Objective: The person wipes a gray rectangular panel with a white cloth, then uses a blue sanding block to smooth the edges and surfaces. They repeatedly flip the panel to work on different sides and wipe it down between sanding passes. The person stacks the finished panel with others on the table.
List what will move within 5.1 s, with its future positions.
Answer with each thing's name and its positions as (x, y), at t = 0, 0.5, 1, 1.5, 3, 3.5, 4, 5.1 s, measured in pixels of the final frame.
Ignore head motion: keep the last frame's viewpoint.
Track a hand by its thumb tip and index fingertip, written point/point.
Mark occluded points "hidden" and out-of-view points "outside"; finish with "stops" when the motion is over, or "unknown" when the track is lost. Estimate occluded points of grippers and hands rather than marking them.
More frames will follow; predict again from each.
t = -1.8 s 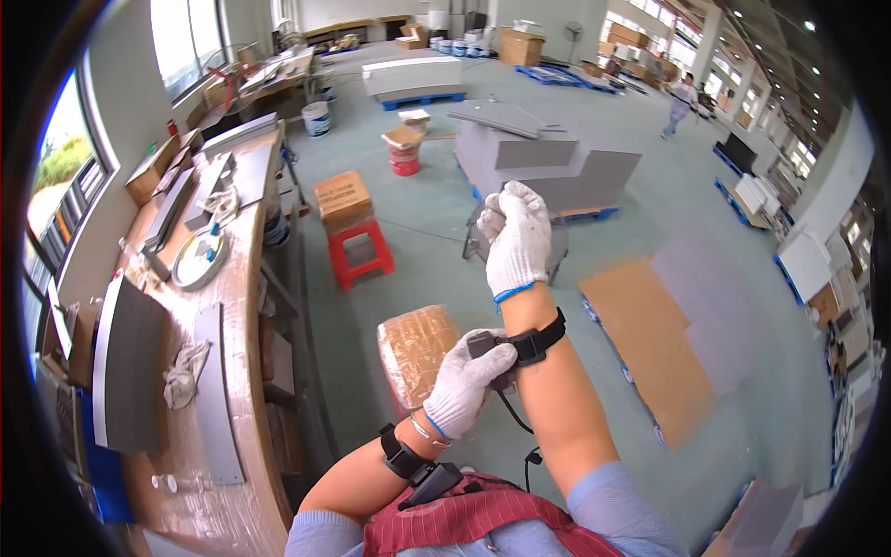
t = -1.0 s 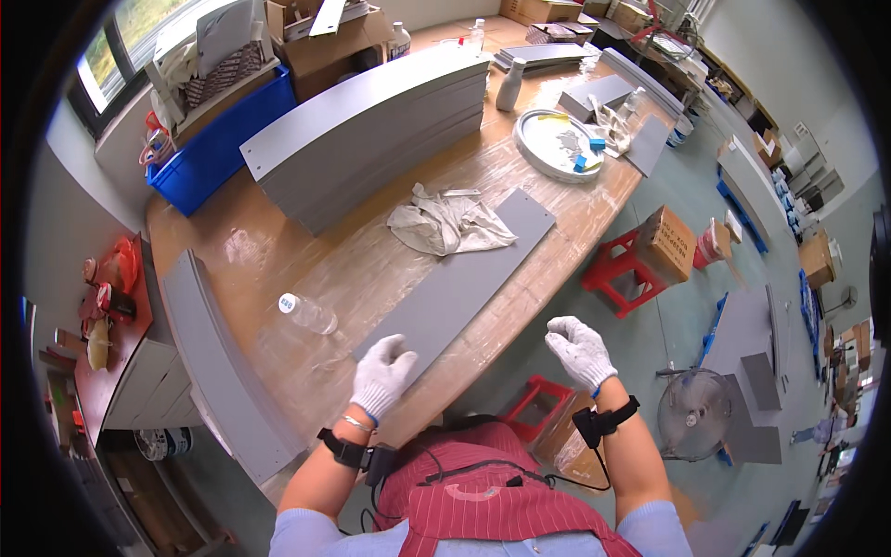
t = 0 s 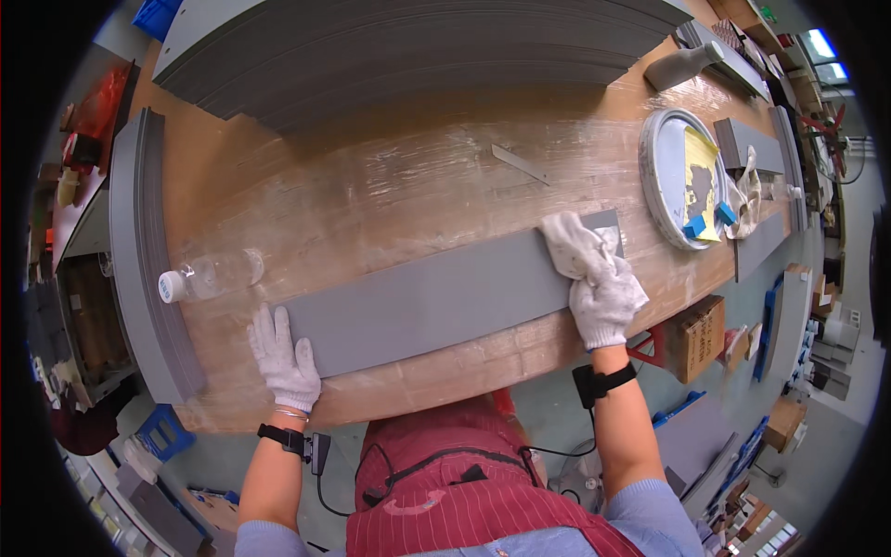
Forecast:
gray rectangular panel with a groove: (439, 298) (456, 291) (471, 284) (471, 284) (479, 304) (498, 329) (526, 326) (494, 300)
white cloth: (585, 258) (358, 308) (377, 269) (371, 300) (491, 304) (539, 403) (526, 388) (445, 303)
left hand: (305, 341)/(280, 308) (310, 337)/(287, 304) (320, 376)/(285, 334) (312, 371)/(288, 329) (342, 359)/(322, 297) (455, 393)/(472, 331) (387, 376)/(405, 335) (397, 287)/(388, 286)
right hand: (589, 276)/(592, 260) (343, 327)/(340, 297) (379, 299)/(382, 275) (323, 320)/(305, 294) (488, 337)/(490, 307) (554, 380)/(542, 382) (553, 393)/(538, 377) (465, 324)/(469, 310)

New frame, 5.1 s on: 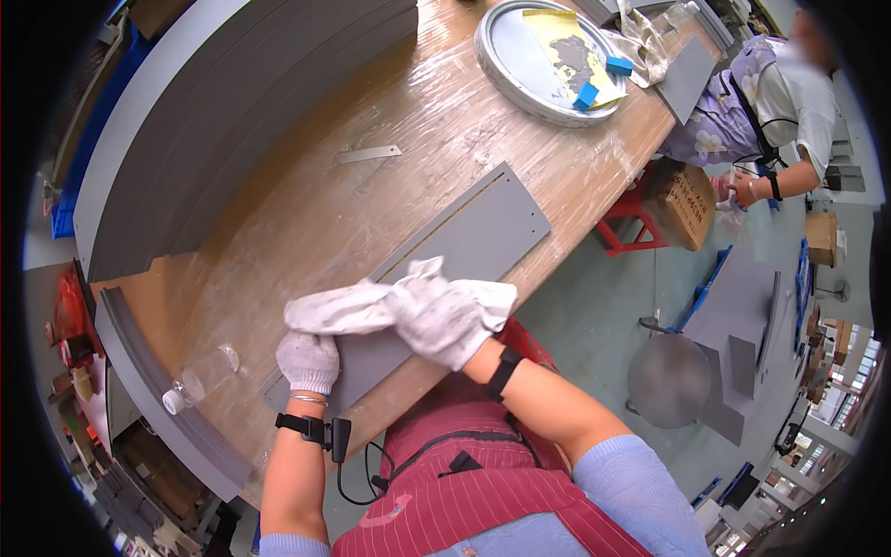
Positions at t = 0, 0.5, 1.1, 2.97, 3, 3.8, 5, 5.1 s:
gray rectangular panel with a groove: (425, 278) (402, 311) (397, 323) (418, 307) stops
white cloth: (397, 302) (540, 262) (375, 380) (619, 230) (606, 222) (319, 136) stops
blue sanding block: (586, 96) (586, 96) (586, 96) (586, 96) (586, 96) (586, 96) (588, 77) (594, 71)
left hand: (331, 315)/(328, 317) (308, 323)/(305, 316) (282, 434)/(306, 417) (320, 425)/(277, 395) (321, 426)/(278, 396) (310, 427)/(275, 419) (306, 439)/(279, 426) (306, 439)/(281, 427)
right hand: (406, 314)/(403, 300) (546, 241)/(545, 237) (342, 420)/(333, 409) (619, 202)/(611, 182) (617, 188)/(605, 167) (581, 119)/(591, 92) (588, 84)/(595, 64) (589, 79)/(597, 60)

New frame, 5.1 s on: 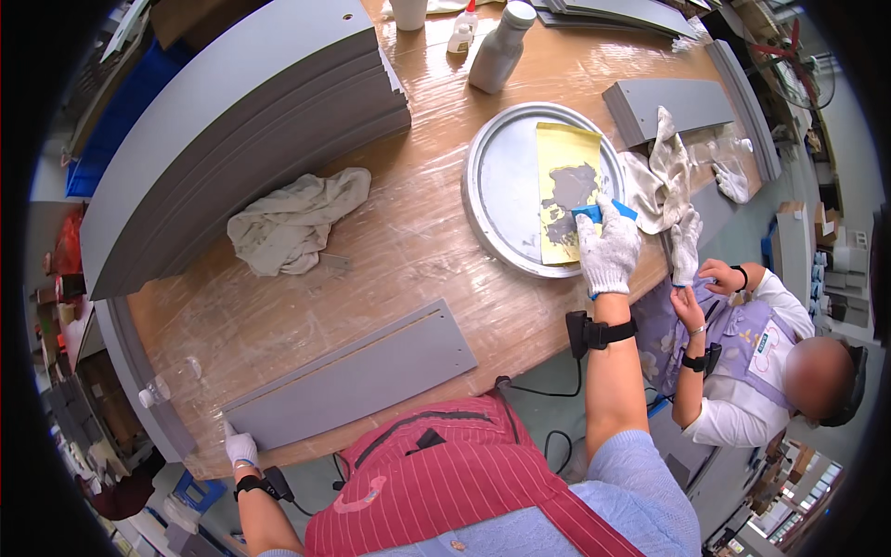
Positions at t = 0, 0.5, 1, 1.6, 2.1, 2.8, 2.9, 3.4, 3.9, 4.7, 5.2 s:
gray rectangular panel with a groove: (356, 376) (356, 376) (356, 376) (351, 374) (338, 370) (301, 375) (287, 371) (215, 435) (179, 448) (208, 454) (232, 442)
blue sanding block: (588, 214) (587, 215) (579, 235) (494, 320) (481, 299) (467, 278) (468, 264) (173, 501) (169, 545) (126, 488) (117, 454)
left hand: (244, 435)/(226, 417) (246, 433)/(227, 414) (249, 429)/(229, 413) (249, 435)/(249, 427) (243, 433)/(254, 436) (197, 454)/(212, 442) (183, 457)/(197, 437) (158, 478)/(170, 443) (149, 495)/(157, 457) (156, 495)/(170, 449) (185, 480)/(176, 453)
right hand: (582, 218)/(601, 197) (580, 221)/(595, 201) (605, 233)/(585, 222) (522, 313)/(503, 306) (508, 287)/(492, 283) (492, 269)/(479, 260) (490, 256)/(480, 246) (206, 505)/(150, 466) (192, 537)/(157, 527) (137, 479)/(110, 469) (133, 453)/(103, 423)

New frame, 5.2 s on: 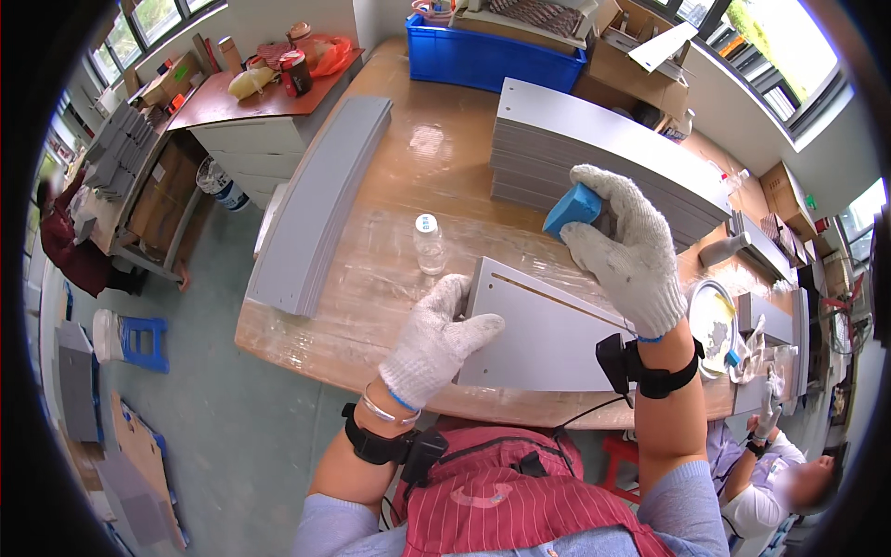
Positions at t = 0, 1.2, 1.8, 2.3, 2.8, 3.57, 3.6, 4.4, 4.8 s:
gray rectangular panel with a groove: (560, 331) (551, 359) (531, 367) (551, 363) (556, 356) (542, 353) (545, 353) (596, 202) (602, 196)
blue sanding block: (572, 212) (552, 293) (513, 299) (525, 299) (534, 303) (605, 318) (614, 320) (754, 315) (712, 183)
left hand: (500, 318)/(493, 291) (499, 363)/(493, 331) (498, 376)/(499, 344) (489, 353)/(483, 329) (472, 341)/(465, 315) (423, 323)/(422, 296) (423, 321)/(423, 295) (434, 247)/(431, 228) (480, 248)/(457, 221)
right hand: (568, 235)/(575, 183) (545, 318)/(562, 254) (523, 320)/(501, 252) (515, 327)/(536, 263) (522, 321)/(550, 272) (602, 328)/(624, 302) (608, 328)/(628, 304) (750, 324)/(770, 303) (709, 194)/(718, 162)

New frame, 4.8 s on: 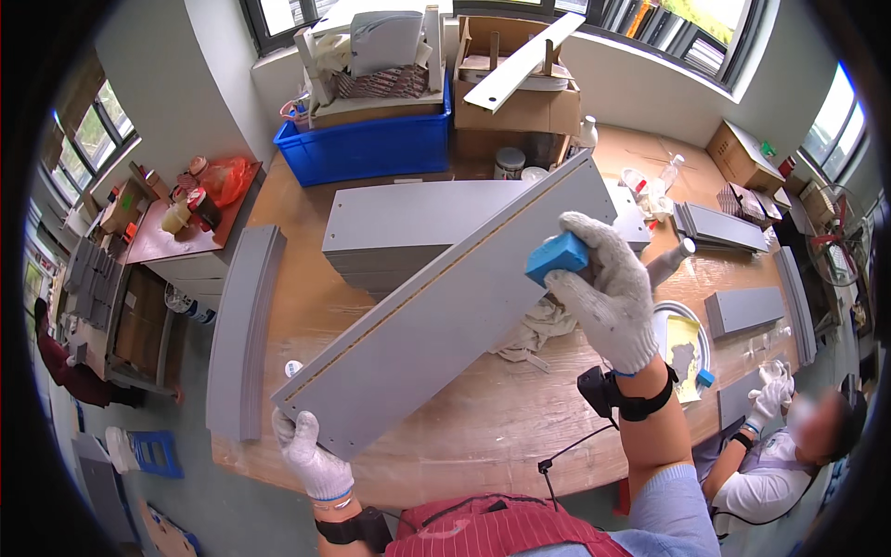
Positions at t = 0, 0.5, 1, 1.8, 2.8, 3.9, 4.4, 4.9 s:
gray rectangular panel with a groove: (443, 304) (449, 298) (470, 283) (465, 281) hidden (492, 280) (490, 281) (498, 287)
blue sanding block: (557, 259) (487, 209) (623, 137) (614, 144) (617, 154) (665, 234) (661, 230) (661, 243)
left hand: (305, 409)/(294, 382) (301, 407)/(287, 377) (290, 399)/(263, 372) (272, 402)/(246, 382) unknown
right hand: (553, 278)/(565, 222) (488, 228)/(486, 179) (619, 143)/(627, 121) (617, 145)/(610, 135) (619, 157)/(616, 150) (665, 230)/(665, 229) (655, 230)/(669, 226) (654, 245)/(672, 236)

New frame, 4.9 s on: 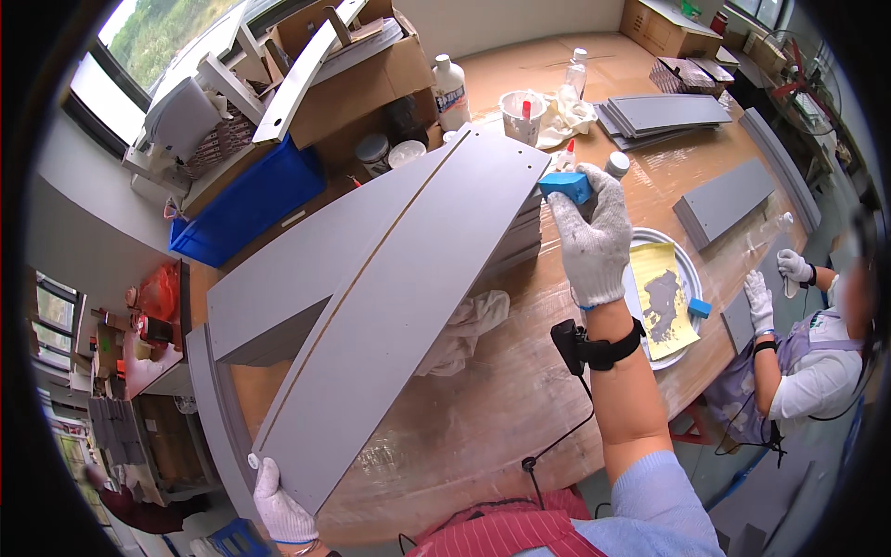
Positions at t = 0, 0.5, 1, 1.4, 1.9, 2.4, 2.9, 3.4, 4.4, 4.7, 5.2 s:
gray rectangular panel with a groove: (395, 309) (392, 314) (371, 352) (349, 387) (331, 414) (358, 401) (336, 376) (306, 415) (288, 436) (308, 417) (334, 377)
blue sanding block: (564, 188) (425, 412) (448, 364) (428, 417) (349, 528) (378, 496) (367, 549) (311, 485) (350, 534) (327, 533) (332, 509)
left hand: (265, 460)/(270, 440) (267, 457)/(272, 439) (271, 451)/(285, 434) (277, 449)/(295, 429) (285, 452)/(298, 435) (303, 474)/(310, 441) (317, 488)/(304, 461) (261, 471)/(299, 438) (265, 472)/(295, 444) (296, 476)/(311, 452) (288, 478)/(302, 459)
right hand: (553, 195)/(580, 170) (430, 418)/(433, 392) (440, 375)/(459, 343) (423, 425)/(440, 400) (365, 530)/(332, 531) (377, 512)/(381, 467) outside/(356, 511) (325, 499)/(290, 463) (367, 538)/(329, 523) (353, 535)/(310, 531) (350, 513)/(320, 503)

